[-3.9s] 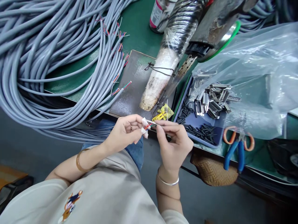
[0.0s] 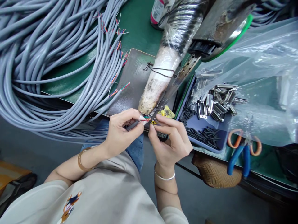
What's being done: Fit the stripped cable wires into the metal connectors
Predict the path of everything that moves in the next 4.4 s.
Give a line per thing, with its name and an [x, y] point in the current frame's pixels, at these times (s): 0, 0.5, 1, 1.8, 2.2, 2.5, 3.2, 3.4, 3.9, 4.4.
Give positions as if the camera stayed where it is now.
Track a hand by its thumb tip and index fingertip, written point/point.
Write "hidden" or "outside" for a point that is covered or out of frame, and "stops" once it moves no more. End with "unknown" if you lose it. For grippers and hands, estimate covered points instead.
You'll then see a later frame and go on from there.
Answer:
grey cable with stripped wires: [134, 124] [139, 131] [141, 145] [129, 136] [131, 130] [131, 133] [135, 122] stops
metal D-sub connector: [153, 120] [155, 133] [150, 144] [146, 128] [147, 126] [145, 128] [150, 123] [152, 122] stops
thin solder wire: hidden hidden [168, 117] [164, 119] [164, 118] [163, 120] [166, 117] hidden hidden hidden
left hand: [145, 123]/[145, 126] [156, 139]/[143, 133] [142, 147]/[146, 155] [140, 132]/[134, 130] [141, 133]/[137, 131] [135, 137]/[132, 135] [151, 128]/[140, 127] [151, 126]/[142, 126] [150, 122]/[144, 125] [147, 125]/[143, 126]
right hand: [151, 124]/[152, 129] [153, 137]/[156, 141] [155, 136]/[157, 140] [149, 138]/[149, 143] [150, 137]/[151, 142] [148, 139]/[150, 146] [151, 134]/[152, 140] [153, 132]/[155, 138] [153, 127]/[155, 133] [153, 130]/[155, 135]

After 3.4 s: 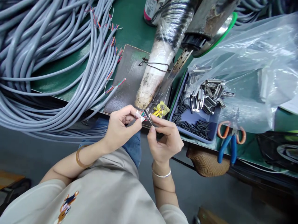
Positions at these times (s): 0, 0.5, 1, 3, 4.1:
grey cable with stripped wires: [134, 116] [134, 118] [132, 118] [131, 135] [133, 130]
metal D-sub connector: [148, 117] [149, 114] [148, 116] [153, 142] [150, 132]
left hand: [147, 121]/[139, 121] [147, 117]/[140, 119] [144, 120]/[140, 121] [149, 146]/[142, 142] [146, 136]/[142, 134]

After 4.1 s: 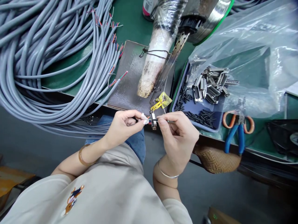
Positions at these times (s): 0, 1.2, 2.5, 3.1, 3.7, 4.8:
grey cable with stripped wires: [137, 119] [133, 118] [133, 111] [133, 109] [133, 109] [134, 112]
metal D-sub connector: [153, 120] [151, 113] [151, 104] [151, 103] [152, 103] [149, 105]
small black sleeve: [156, 119] [142, 119] hidden hidden hidden hidden
left hand: [150, 124]/[146, 123] [142, 121]/[141, 121] [143, 107]/[141, 110] [144, 106]/[143, 110] [144, 106]/[144, 110] [144, 110]/[142, 113]
right hand: [161, 117]/[158, 122] [154, 119]/[152, 113] [154, 112]/[157, 115] [153, 110]/[155, 112] [152, 108]/[153, 112] [151, 112]/[152, 116]

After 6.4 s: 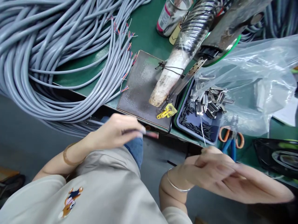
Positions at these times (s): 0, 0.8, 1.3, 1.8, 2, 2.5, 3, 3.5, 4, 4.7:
grey cable with stripped wires: [137, 131] [148, 122] [149, 124] [145, 124] [143, 124] [145, 126] [143, 122] [143, 124] [143, 124] [142, 120]
thin solder wire: [203, 131] hidden hidden hidden hidden hidden [173, 106] stops
left hand: [142, 133]/[144, 134] [153, 123]/[150, 122] [154, 124]/[155, 125] [150, 125]/[150, 124] [150, 125]/[149, 123] [151, 127]/[150, 129] [153, 123]/[146, 123] [155, 128]/[148, 124] [152, 129]/[149, 126] [156, 124]/[148, 122]
right hand: [201, 154]/[202, 151] [159, 124]/[156, 124] [159, 123]/[157, 126] [156, 124]/[153, 125] [156, 124]/[153, 124] [157, 125]/[155, 126] [154, 124]/[151, 125] [158, 123]/[156, 124] [154, 124]/[153, 126] [153, 125]/[151, 127]

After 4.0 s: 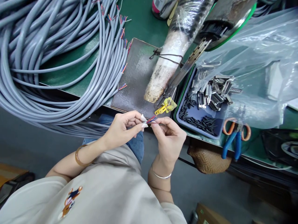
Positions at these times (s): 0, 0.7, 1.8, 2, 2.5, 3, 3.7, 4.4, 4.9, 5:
grey cable with stripped wires: [138, 123] [137, 118] [136, 121] [136, 122] [136, 126] [125, 138] [132, 119] [137, 118] stops
metal D-sub connector: hidden hidden hidden hidden hidden hidden hidden [185, 128] [153, 121] [153, 121]
thin solder wire: [171, 100] [170, 101] hidden hidden hidden [192, 71] [195, 68] [191, 87] [185, 102] [187, 101]
left hand: [149, 128]/[145, 124] [151, 123]/[144, 120] [152, 128]/[143, 124] [150, 125]/[140, 124] [146, 126]/[146, 127] [133, 150]/[124, 145] [144, 119]/[138, 116] [149, 121]/[141, 118] [155, 128]/[146, 119] [156, 127]/[146, 118]
right hand: [151, 122]/[151, 123] [150, 123]/[148, 125] [149, 124]/[148, 129] [155, 124]/[152, 131] [172, 132]/[166, 134] [213, 105]/[210, 104] [205, 101]/[203, 103] [193, 127]/[201, 135] [187, 130]/[190, 126] [201, 136]/[210, 130]

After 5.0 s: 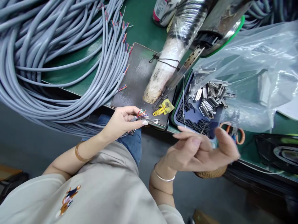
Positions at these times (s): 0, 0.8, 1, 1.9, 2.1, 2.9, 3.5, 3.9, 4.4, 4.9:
grey cable with stripped wires: [134, 118] [137, 114] [137, 115] [141, 113] [141, 113] [141, 113] [140, 114] stops
metal D-sub connector: [151, 121] [164, 120] [163, 118] [159, 113] [159, 113] [160, 114] [158, 112] [159, 111] [154, 111] [156, 110]
thin solder wire: [183, 103] [173, 104] [171, 104] [171, 100] stops
left hand: [154, 127]/[145, 118] [152, 121]/[144, 115] [154, 121]/[141, 116] [154, 115]/[144, 114] [154, 114]/[145, 114] [156, 114]/[146, 114] [154, 116]/[146, 114] stops
right hand: [196, 136]/[204, 130] [165, 124]/[168, 129] [164, 127]/[167, 127] [159, 120]/[163, 125] [159, 119]/[162, 124] [158, 120]/[161, 123] [158, 119]/[160, 123] [156, 117]/[159, 120] [156, 119]/[158, 122] [155, 115]/[158, 118]

